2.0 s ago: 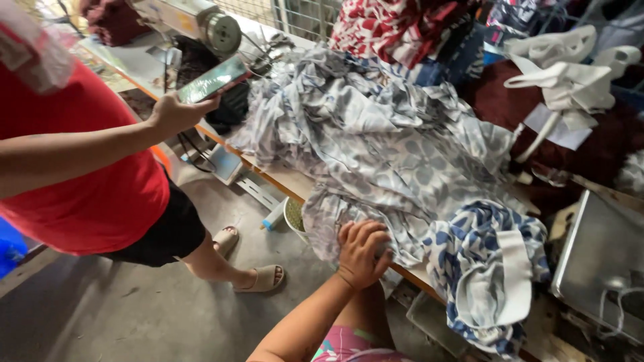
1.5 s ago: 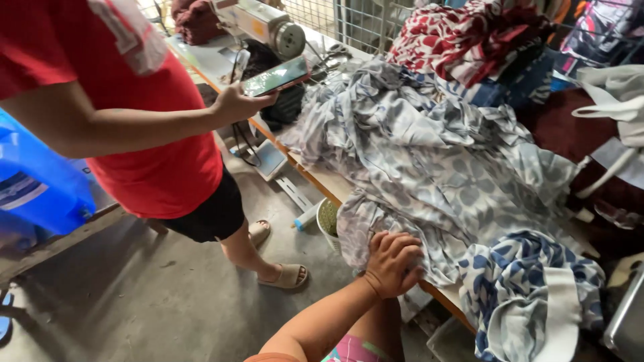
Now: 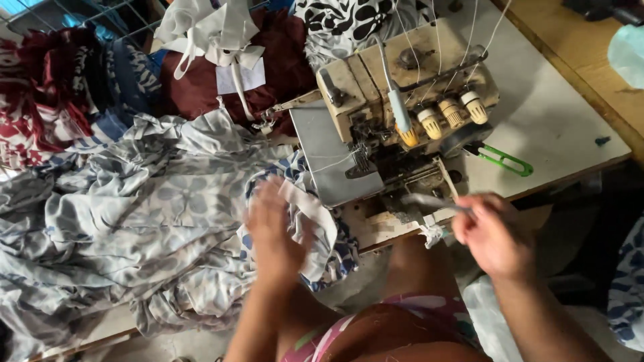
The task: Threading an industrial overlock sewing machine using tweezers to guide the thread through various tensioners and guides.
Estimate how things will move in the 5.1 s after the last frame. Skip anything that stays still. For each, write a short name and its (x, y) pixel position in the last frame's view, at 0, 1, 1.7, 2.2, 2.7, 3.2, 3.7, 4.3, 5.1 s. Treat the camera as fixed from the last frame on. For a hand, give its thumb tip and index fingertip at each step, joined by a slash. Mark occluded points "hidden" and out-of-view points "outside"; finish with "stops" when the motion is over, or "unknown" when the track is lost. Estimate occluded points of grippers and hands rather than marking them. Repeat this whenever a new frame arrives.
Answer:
metal tweezers: (448, 206) (410, 170) (412, 166) (433, 174) (512, 202) (569, 154) (534, 113) (560, 107) hidden
white sewing thread: (491, 38) (491, 38) (491, 38) (491, 38) (491, 38) (491, 38) (491, 38) (481, 44) (469, 52)
left hand: (313, 218)/(292, 183) (362, 228)/(353, 198) (361, 227)/(351, 198) (360, 228)/(350, 199) (361, 229)/(349, 202) (359, 233)/(349, 205) stops
right hand: (480, 210)/(462, 203) (417, 169)/(411, 165) (419, 165)/(413, 161) (441, 174)/(435, 169) (500, 201)/(493, 194) (581, 151)/(554, 152) (505, 113)/(504, 103) (465, 95)/(481, 110) (447, 126)/(463, 113)

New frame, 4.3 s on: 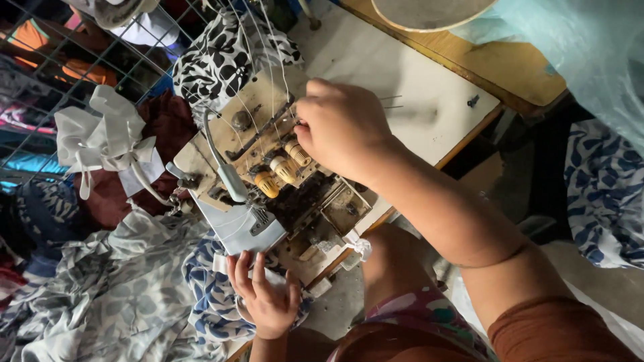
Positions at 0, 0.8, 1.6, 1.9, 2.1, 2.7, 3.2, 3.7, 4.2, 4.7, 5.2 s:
metal tweezers: (382, 103) hidden (334, 188) (342, 259) (354, 204) (323, 108) (346, 106) (377, 103) (329, 112) (326, 111) (377, 215)
white sewing thread: (285, 80) (285, 87) (281, 85) (276, 80) (279, 80) (282, 81) (286, 78) (273, 85) (278, 90) (284, 91) (343, 218)
left hand: (287, 274)/(260, 256) (286, 275)/(259, 257) (282, 280)/(257, 256) (322, 234)/(324, 203) (324, 213)/(322, 188) (319, 219)/(318, 198) (312, 210)/(309, 190) (317, 210)/(312, 193) (322, 212)/(317, 195) (323, 214)/(320, 197) (314, 165)/(334, 150)
right hand: (301, 124)/(319, 131) (306, 153)/(309, 138) (317, 184)/(315, 190) (326, 261)/(325, 262) (343, 208)/(339, 195) (314, 116)/(316, 111) (332, 159)/(331, 152) (373, 69)/(368, 81) (330, 118)/(325, 121) (319, 127)/(320, 111) (363, 219)/(366, 212)

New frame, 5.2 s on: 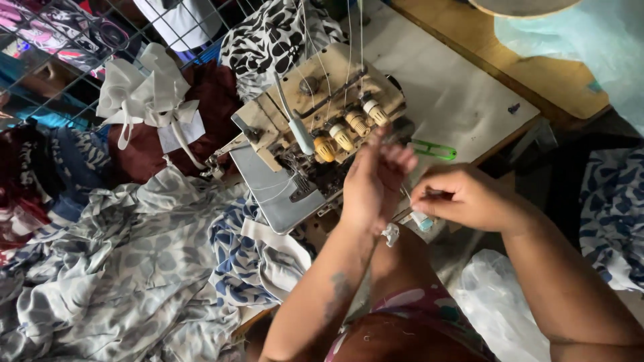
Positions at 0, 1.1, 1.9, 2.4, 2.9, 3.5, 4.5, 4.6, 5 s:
metal tweezers: (428, 198) (390, 29) (459, 133) hidden hidden hidden hidden hidden (537, 188)
white sewing thread: (404, 191) (386, 127) (407, 132) (427, 169) (409, 173) (402, 138) (381, 163) (385, 164) (388, 163)
left hand: (377, 140)/(394, 131) (395, 153)/(408, 159) (415, 183)/(423, 150) (472, 226)/(459, 219) (448, 234)/(432, 229) (444, 230)/(446, 202) (420, 193)/(402, 213) (417, 190)/(396, 212) (431, 204)/(411, 224)
right hand: (413, 200)/(417, 194) outside (430, 150)/(430, 157) (445, 105)/(438, 70) (484, 225)/(486, 225) (432, 215)/(420, 205) (466, 223)/(450, 214) (492, 205)/(466, 194) (532, 189)/(519, 162)

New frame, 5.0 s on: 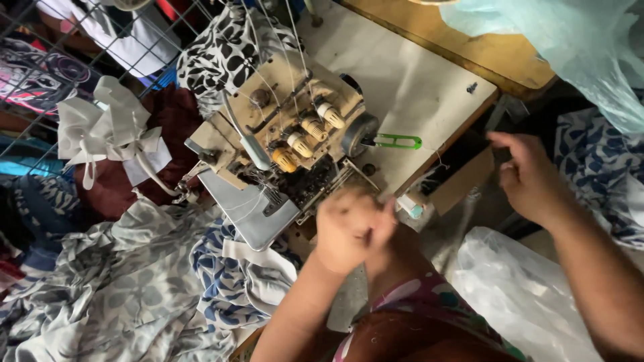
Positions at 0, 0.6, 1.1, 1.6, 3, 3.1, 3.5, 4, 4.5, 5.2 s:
metal tweezers: (505, 166) (424, 175) (372, 104) (370, 108) hidden hidden hidden (411, 221) (451, 208) (459, 204)
white sewing thread: (340, 171) (344, 138) (339, 113) (337, 114) (352, 214) (351, 213) (360, 207) (356, 214) (369, 187) (358, 199)
left hand: (396, 203)/(379, 226) (396, 190)/(392, 160) (311, 108)/(305, 116) (304, 111)/(306, 118) (370, 249)/(366, 243) (371, 249)/(363, 247) (386, 254)/(384, 243) (361, 237)/(361, 240) (352, 227)/(357, 233) (354, 222)/(367, 236)
right hand: (500, 168)/(485, 143) (391, 179)/(393, 184) (343, 108)/(343, 107) (337, 114)/(339, 112) (416, 203)/(423, 174) (424, 199)/(434, 171) (450, 240)/(431, 213) (375, 232)/(375, 224) (507, 174)/(453, 195) (469, 208)/(485, 203)

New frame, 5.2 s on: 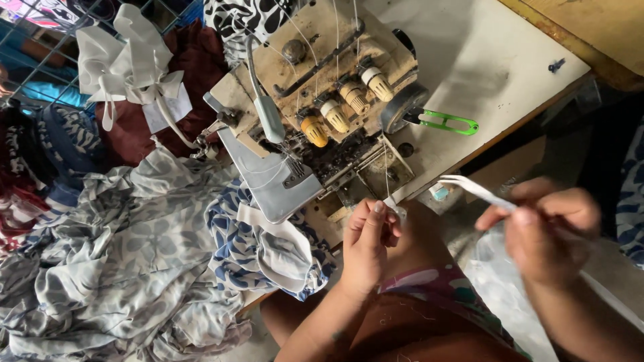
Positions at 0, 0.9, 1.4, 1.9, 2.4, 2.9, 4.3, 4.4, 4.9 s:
metal tweezers: (508, 206) (457, 234) (443, 187) (427, 134) (423, 134) (421, 131) (409, 142) (409, 142) (423, 118)
white sewing thread: (387, 181) (388, 184) (388, 161) (389, 105) (387, 104) (388, 102) (382, 110) (383, 109) (387, 103)
left hand: (379, 205)/(390, 223) (385, 203)/(403, 220) (341, 227)/(357, 223) (361, 224)/(353, 219) stops
right hand: (520, 213)/(541, 212) (463, 233)/(446, 222) (444, 189)/(430, 179) (423, 126)/(410, 118) (418, 126)/(406, 117) (414, 123)/(405, 113) (400, 134)/(393, 126) (402, 136)/(396, 126) (413, 121)/(414, 112)

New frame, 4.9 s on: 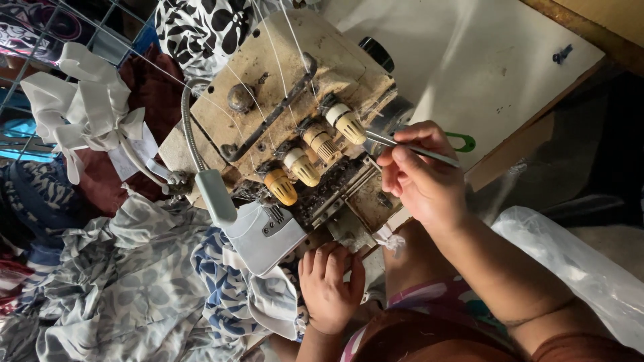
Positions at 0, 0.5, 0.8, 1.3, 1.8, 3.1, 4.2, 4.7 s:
metal tweezers: (411, 149) (406, 140) (408, 140) (407, 140) (414, 142) hidden outside (469, 312)
white sewing thread: (366, 135) (372, 124) (368, 132) (367, 132) (378, 138) (403, 238) (364, 269) (394, 237)
left hand: (354, 255)/(347, 253) (355, 255)/(346, 253) (356, 256)/(347, 253) (355, 256)/(346, 253) (355, 254)/(347, 253) outside/(444, 320) outside/(426, 350) (362, 344)/(371, 323)
right hand: (400, 153)/(399, 142) (392, 144)/(389, 138) (394, 143)/(392, 138) (393, 143)/(392, 137) (400, 146)/(398, 151) (441, 321)/(438, 315) outside/(351, 340) (414, 322)/(416, 318)

